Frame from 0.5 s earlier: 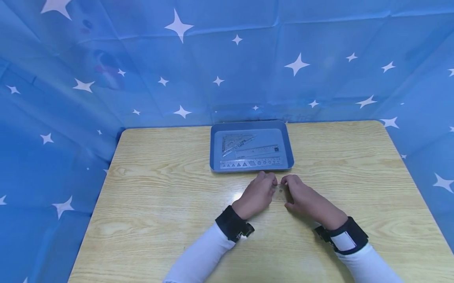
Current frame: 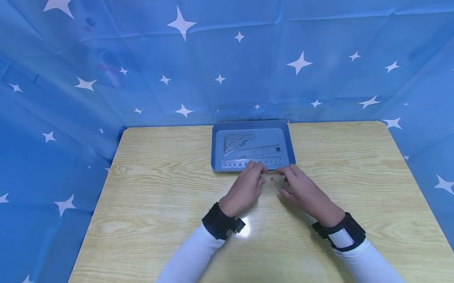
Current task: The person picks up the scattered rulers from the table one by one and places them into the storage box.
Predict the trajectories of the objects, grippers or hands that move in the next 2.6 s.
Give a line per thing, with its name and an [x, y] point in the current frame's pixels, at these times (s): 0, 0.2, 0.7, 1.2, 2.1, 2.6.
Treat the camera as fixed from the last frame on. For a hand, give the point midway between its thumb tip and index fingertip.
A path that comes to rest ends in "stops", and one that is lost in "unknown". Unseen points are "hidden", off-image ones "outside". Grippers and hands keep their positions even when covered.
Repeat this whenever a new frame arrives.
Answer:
clear plastic protractor: [271, 178] [265, 170] [251, 155] [244, 146] [238, 140] [239, 141]
left hand: [264, 175] [259, 167] [249, 157] [239, 147] [233, 140] [231, 140]
right hand: [276, 179] [271, 172] [258, 157] [247, 147] [243, 140] [250, 137]

